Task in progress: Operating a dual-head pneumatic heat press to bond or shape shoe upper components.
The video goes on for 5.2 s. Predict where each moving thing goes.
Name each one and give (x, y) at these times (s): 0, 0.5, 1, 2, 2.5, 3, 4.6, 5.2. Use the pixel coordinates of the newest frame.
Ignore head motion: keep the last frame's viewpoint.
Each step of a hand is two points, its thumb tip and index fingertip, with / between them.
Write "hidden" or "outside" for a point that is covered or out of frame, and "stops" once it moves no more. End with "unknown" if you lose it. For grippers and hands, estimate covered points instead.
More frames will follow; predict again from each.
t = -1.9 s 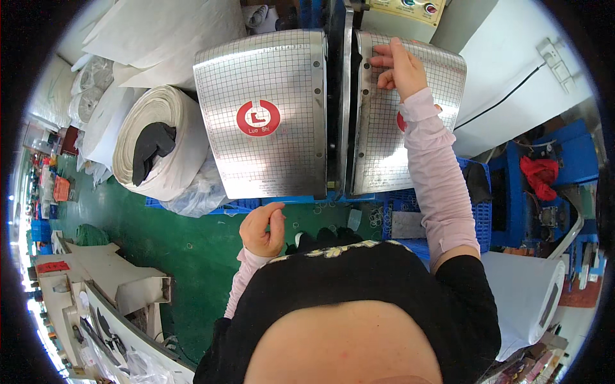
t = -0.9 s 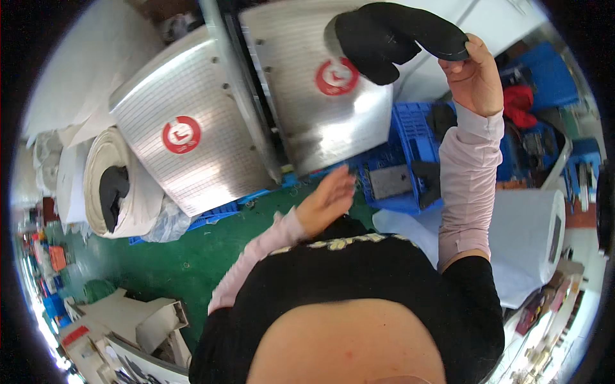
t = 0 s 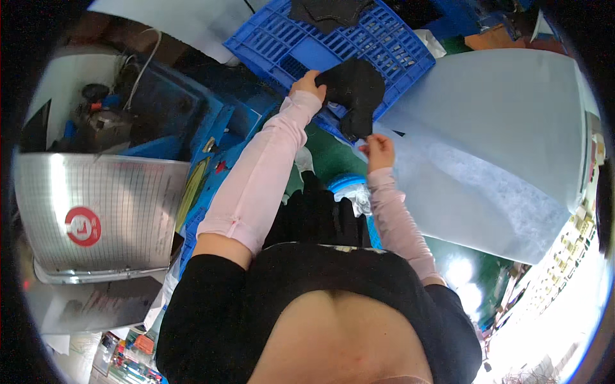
black curved shoe upper piece: (357, 84) (359, 87) (357, 88) (345, 63) (351, 57) (364, 54) (356, 57) (356, 57)
left hand: (325, 85)/(316, 72) (343, 76)/(337, 59) (345, 79)/(327, 66) (281, 212)/(275, 193) (250, 241)/(241, 229) (250, 249)/(242, 239) (74, 313)/(69, 307) (61, 257)/(48, 253)
right hand: (372, 135)/(374, 133) (368, 101)/(377, 106) (361, 99)/(382, 103) (349, 99)/(362, 73) (370, 96)/(365, 73) (374, 71)/(399, 66) (334, 99)/(337, 90) (349, 114)/(350, 108)

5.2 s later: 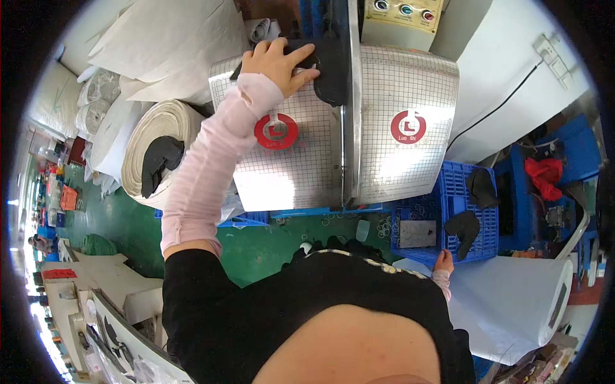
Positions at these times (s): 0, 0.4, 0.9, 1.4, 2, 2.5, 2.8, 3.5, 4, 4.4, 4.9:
black curved shoe upper piece: (325, 60) (347, 53) (369, 68) (354, 59) (336, 48) (336, 46) (332, 45) (335, 49) (334, 52) (336, 44) hidden
left hand: (309, 66)/(310, 46) (309, 63)/(308, 36) (294, 79)/(298, 62) (294, 70)/(309, 51) (295, 85)/(309, 63) (300, 81)/(310, 59) (298, 80)/(309, 57) (297, 83)/(307, 61) (297, 90)/(308, 64) (294, 122)/(297, 99) (287, 158)/(285, 144)
right hand: (442, 249)/(443, 247) (445, 195)/(448, 187) (388, 89)/(379, 71) (403, 80)/(395, 59) (398, 84)/(387, 67) (394, 79)/(385, 62) (394, 78)/(386, 61) (394, 81)/(386, 64) (399, 84)/(390, 66) (422, 94)/(417, 78) (417, 102)/(412, 86)

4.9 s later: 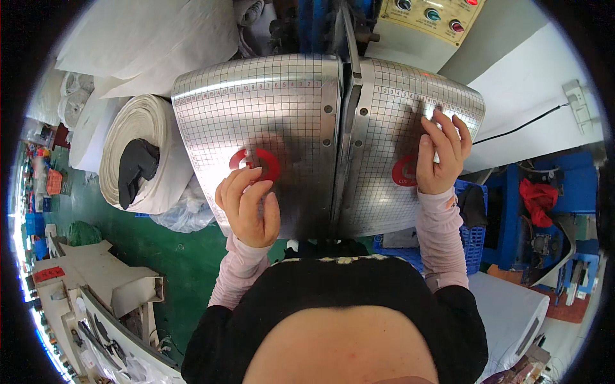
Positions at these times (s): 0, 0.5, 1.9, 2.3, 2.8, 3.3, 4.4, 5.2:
black curved shoe upper piece: hidden hidden hidden hidden hidden hidden (383, 50) (474, 164)
left hand: (269, 195)/(267, 182) (272, 217)/(271, 207) (232, 249)/(240, 247) (234, 251)/(240, 249) (233, 252)/(241, 250) (242, 251)/(247, 251) (237, 247)/(243, 244) (381, 264)/(380, 227)
right hand: (426, 138)/(425, 120) (409, 131)/(412, 110) (413, 96)/(403, 88) (412, 87)/(403, 79) (410, 81)/(400, 74) (408, 80)/(398, 71) (397, 34)/(389, 49) (517, 201)/(513, 189)

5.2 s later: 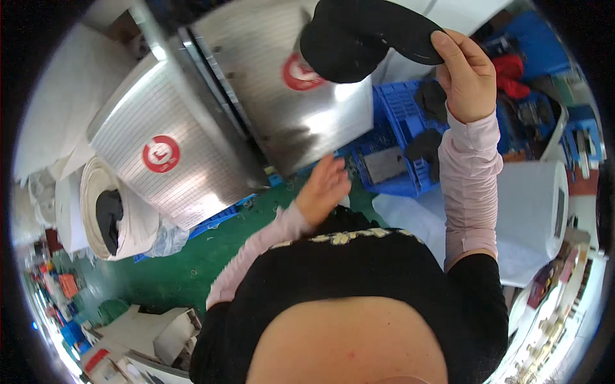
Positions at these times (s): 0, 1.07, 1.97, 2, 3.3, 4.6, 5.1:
black curved shoe upper piece: (363, 29) (435, 145) hidden hidden (429, 151) stops
black curved shoe upper piece: (109, 211) (109, 211) (109, 211) (109, 211) (106, 113) (189, 40) (194, 35)
left hand: (345, 188)/(329, 153) (410, 148)/(407, 136) (132, 202)/(120, 202) (123, 198)/(110, 198) (156, 86)/(152, 77) (180, 86)/(171, 63) (182, 61)/(172, 35)
right hand: (441, 38)/(431, 32) (427, 183)/(430, 187) (407, 113)/(412, 105) (409, 116)/(413, 106) (410, 142)/(413, 133) (258, 39)/(243, 19) (275, 18)/outside

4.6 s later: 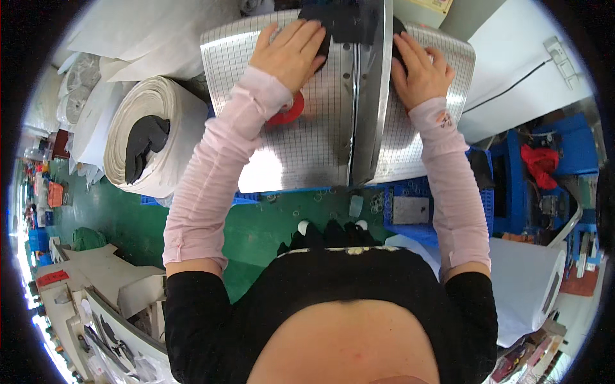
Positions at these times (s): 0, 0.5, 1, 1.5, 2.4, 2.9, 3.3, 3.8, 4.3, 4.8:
left hand: (315, 55)/(323, 32) (327, 36)/(335, 9) (325, 44)/(332, 22) (323, 39)/(327, 16) (318, 42)/(325, 17) (293, 93)/(288, 65) (273, 165)/(269, 146) (288, 181)/(290, 169) (274, 185)/(272, 172) (262, 185)/(259, 171)
right hand: (395, 58)/(395, 37) (412, 50)/(412, 26) (407, 55)/(404, 36) (403, 47)/(399, 26) (402, 49)/(400, 28) (447, 74)/(446, 58) (448, 108)/(447, 95) (444, 124)/(446, 112) (441, 96)/(442, 82) (435, 72)/(433, 60)

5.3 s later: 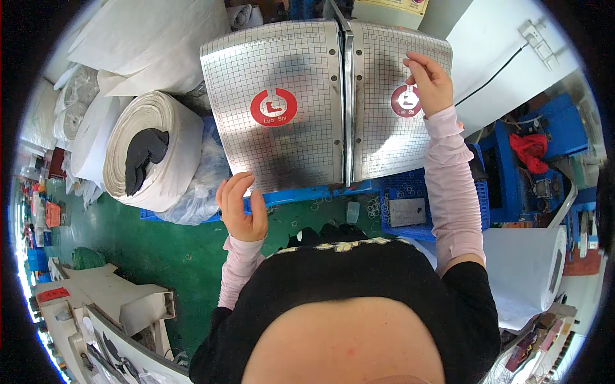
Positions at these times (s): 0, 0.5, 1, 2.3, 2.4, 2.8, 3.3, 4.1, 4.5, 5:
black curved shoe upper piece: hidden hidden hidden hidden (364, 32) (390, 27) (447, 112) (454, 203) (454, 197) (465, 203)
right hand: (412, 63)/(407, 54) (390, 37)/(384, 31) (381, 32)/(379, 26) (376, 17)/(374, 24) (370, 20)/(372, 25) (442, 41)/(443, 40) (494, 135)/(491, 128) (447, 238)/(448, 240) (452, 221)/(458, 218) (447, 197)/(448, 191)

